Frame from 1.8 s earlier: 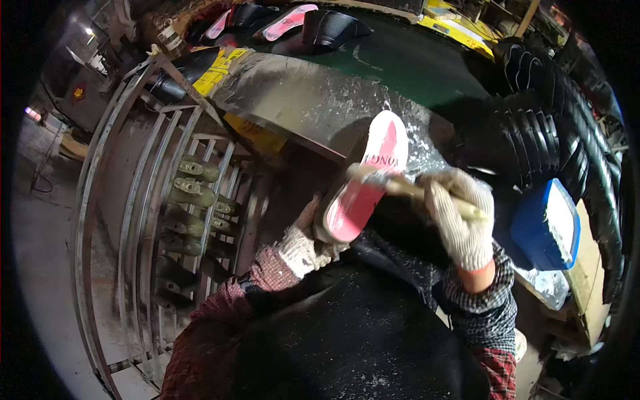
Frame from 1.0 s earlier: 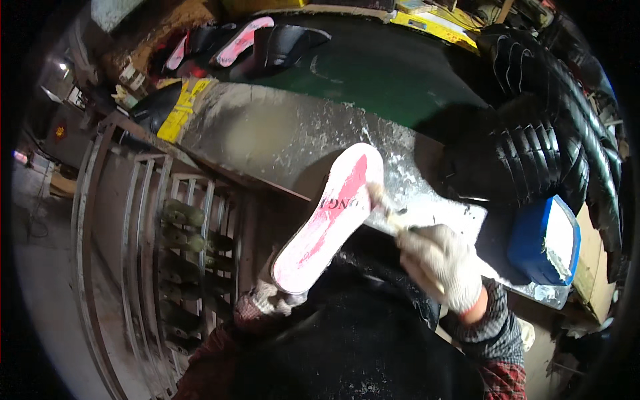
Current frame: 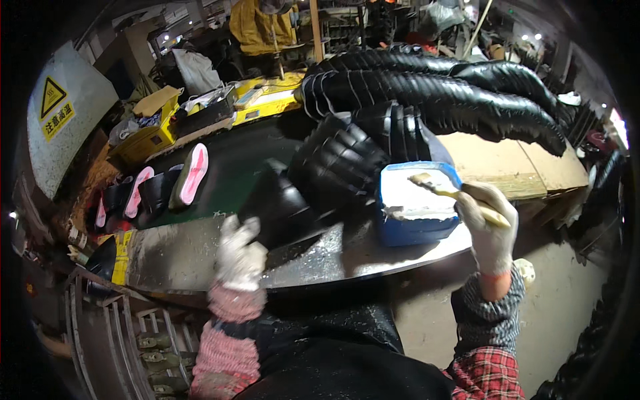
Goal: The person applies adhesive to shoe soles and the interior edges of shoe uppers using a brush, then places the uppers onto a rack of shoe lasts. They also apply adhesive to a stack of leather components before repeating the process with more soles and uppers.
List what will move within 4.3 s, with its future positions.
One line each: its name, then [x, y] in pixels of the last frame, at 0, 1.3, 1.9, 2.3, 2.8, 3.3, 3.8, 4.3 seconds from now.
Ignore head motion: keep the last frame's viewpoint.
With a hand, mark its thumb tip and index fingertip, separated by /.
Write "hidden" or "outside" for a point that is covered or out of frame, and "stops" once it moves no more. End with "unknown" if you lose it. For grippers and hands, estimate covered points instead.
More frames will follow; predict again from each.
wooden-handled glue brush: [452, 193] [191, 244] [280, 323] [290, 264] [327, 279] [280, 274] [272, 288] [268, 285]
black fur-lined shoe upper: [278, 208] [233, 288] [223, 265] [210, 281] [197, 220] [151, 203] stops
green shoe last with pink insole: [156, 342] [156, 342] [156, 342] [156, 342] [156, 342] [156, 342] [152, 349] [167, 356]
left hand: [243, 224]/[245, 221] [206, 314]/[224, 303] [209, 306]/[211, 287] [208, 308]/[212, 298] [192, 244]/[190, 229] [195, 324]/[201, 317] [150, 337]/[158, 339] [172, 390]/[191, 358]
right hand: [461, 200]/[466, 190] [201, 256]/[202, 244] [299, 303]/[297, 298] [316, 280]/[311, 272] [348, 284]/[350, 277] [300, 273]/[305, 262] [283, 292]/[287, 284] [289, 292]/[287, 279]

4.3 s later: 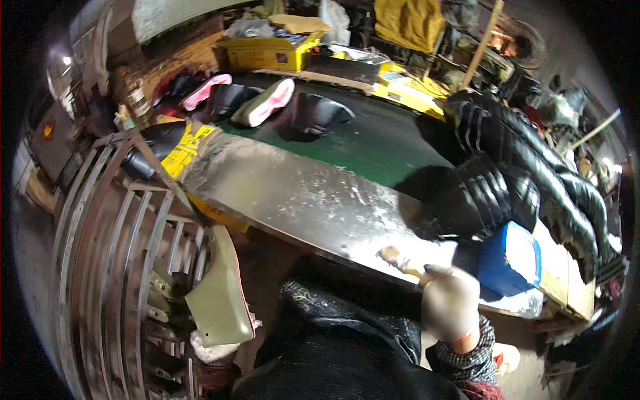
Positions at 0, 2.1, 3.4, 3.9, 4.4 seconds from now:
wooden-handled glue brush: [410, 268] [392, 287] [451, 279] [543, 154] [415, 116]
green shoe last with pink insole: [220, 292] [334, 264] [334, 151] [311, 119] [311, 119]
stack of black leather uppers: [470, 200] [470, 200] [470, 200] [463, 195] [335, 138]
left hand: [191, 329]/[231, 297] [317, 273]/[338, 266] [313, 174]/[328, 175] [449, 196]/[457, 207] [312, 151]/[305, 144]
right hand: [433, 283]/[435, 270] [410, 302]/[406, 290] [458, 305]/[463, 286] [532, 193]/[534, 182] [401, 135]/[405, 126]

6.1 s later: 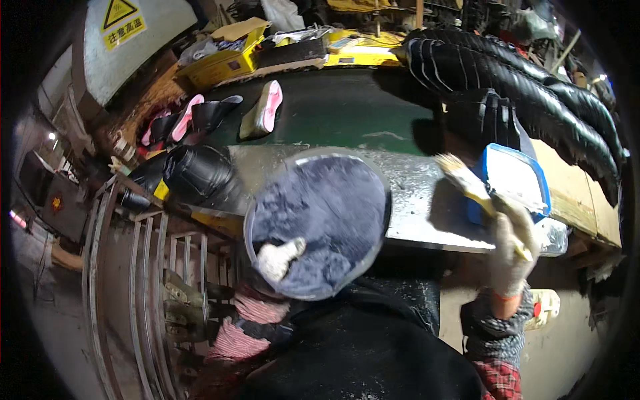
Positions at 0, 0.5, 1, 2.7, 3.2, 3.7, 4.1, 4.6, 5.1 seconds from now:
wooden-handled glue brush: [482, 198] [392, 208] [274, 296] [389, 216] [341, 234] [401, 199] [537, 185] [388, 224] [340, 218]
black fur-lined shoe upper: [317, 224] [290, 222] [328, 179] [253, 104] stops
green shoe last with pink insole: [183, 290] [183, 290] [183, 290] [183, 290] [179, 299] [244, 270] [313, 215] [318, 239] [323, 237]
left hand: [293, 244]/[299, 234] [283, 246]/[289, 242] [300, 231]/[304, 221] [249, 197]/[257, 190] [186, 290]/[183, 304] [236, 317]/[239, 298] [255, 237]/[275, 231] [286, 254]/[320, 253] [286, 259]/[316, 255]
right hand: [498, 218]/[498, 199] [420, 199]/[412, 195] [309, 308]/[294, 283] [421, 220]/[416, 213] [361, 236]/[364, 225] [422, 213]/[420, 200] [550, 185]/[547, 187] [415, 224]/[413, 213] [369, 208]/[367, 211]

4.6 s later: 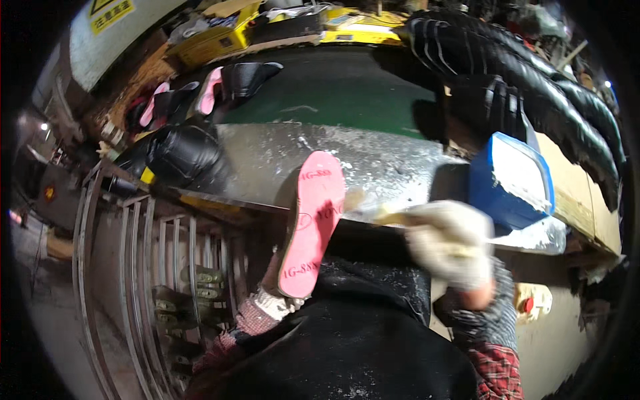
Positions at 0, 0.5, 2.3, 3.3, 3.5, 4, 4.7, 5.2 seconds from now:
wooden-handled glue brush: [390, 216] [337, 206] [370, 236] [527, 204] [545, 199] [450, 183] [226, 231] [369, 258]
green shoe last with pink insole: [312, 224] [316, 221] [254, 85] stops
black fur-lined shoe upper: hidden hidden hidden [311, 167] [304, 168] [304, 209] [295, 168] [293, 185]
left hand: [278, 238]/[314, 238] [278, 243]/[310, 240] [187, 153]/[163, 132] [285, 197]/[279, 164] [268, 172]/[270, 140] [285, 236]/[292, 232] [280, 230]/[295, 222] [263, 236]/[246, 212]
right hand: [420, 219]/[418, 205] [370, 196]/[367, 200] [381, 265]/[379, 243] [526, 230]/[533, 213] [549, 196]/[550, 197] [470, 204]/[475, 185] [252, 264]/[243, 232] [400, 251]/[397, 240]

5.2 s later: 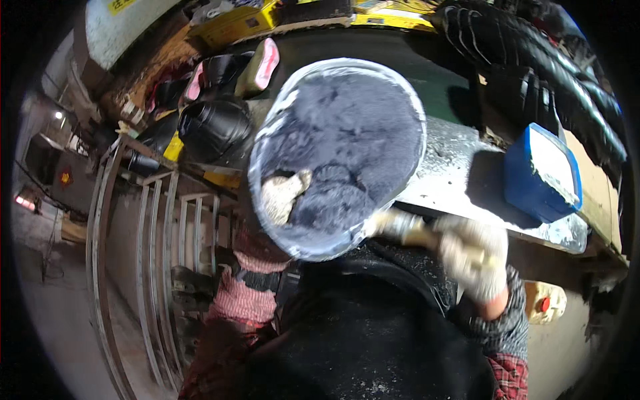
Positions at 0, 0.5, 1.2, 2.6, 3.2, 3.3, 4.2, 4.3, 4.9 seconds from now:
wooden-handled glue brush: [420, 235] [419, 229] [439, 191] [575, 180] [375, 177] [383, 142] [396, 228] [388, 256] [404, 129]
black fur-lined shoe upper: [337, 158] [317, 151] [232, 64] stops
green shoe last with pink insole: hidden hidden hidden [333, 178] [342, 199] [338, 201] [340, 198] [341, 201] [343, 209]
left hand: [301, 210]/[283, 184] [299, 188]/[260, 155] [275, 134]/[291, 135] [267, 202]/[295, 192] [318, 217]/[345, 222] [316, 220]/[343, 225] [322, 208]/[354, 210] [325, 209]/[357, 211] [306, 229]/[336, 225]
right hand: [451, 230]/[449, 218] [441, 239]/[437, 232] [462, 205]/[460, 193] [588, 188]/[585, 191] [407, 190]/[406, 172] [396, 151]/[393, 147] [420, 228]/[407, 225] [423, 236]/[410, 218] [418, 162]/[409, 145]

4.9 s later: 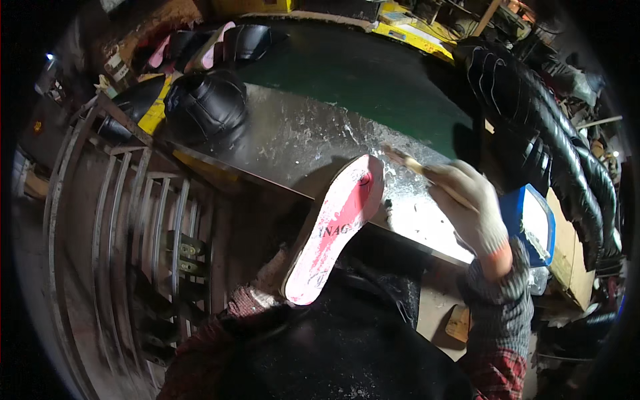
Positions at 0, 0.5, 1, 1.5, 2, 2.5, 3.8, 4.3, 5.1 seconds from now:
wooden-handled glue brush: [423, 170] [414, 226] [420, 228] [567, 251] [550, 260] [452, 191] [471, 222] [428, 247] [355, 253]
green shoe last with pink insole: [333, 229] [288, 95] [293, 41] stops
black fur-lined shoe upper: hidden hidden [183, 70] [392, 176] [343, 160] [334, 200] [345, 213] [327, 70] [272, 48]
left hand: [288, 242]/[319, 242] [257, 131]/[264, 121] [170, 106]/[163, 92] [323, 211]/[331, 171] [305, 185]/[318, 158] [307, 233]/[322, 223] [308, 230]/[305, 226] [334, 120]/[319, 117] [159, 298]/[147, 295]
right hand: [428, 206]/[425, 188] [429, 253]/[433, 232] [430, 247]/[434, 233] [560, 276]/[565, 265] [561, 269]/[559, 266] [466, 202]/[456, 197] [477, 247]/[485, 235] [441, 272]/[446, 259] [377, 267]/[378, 246]

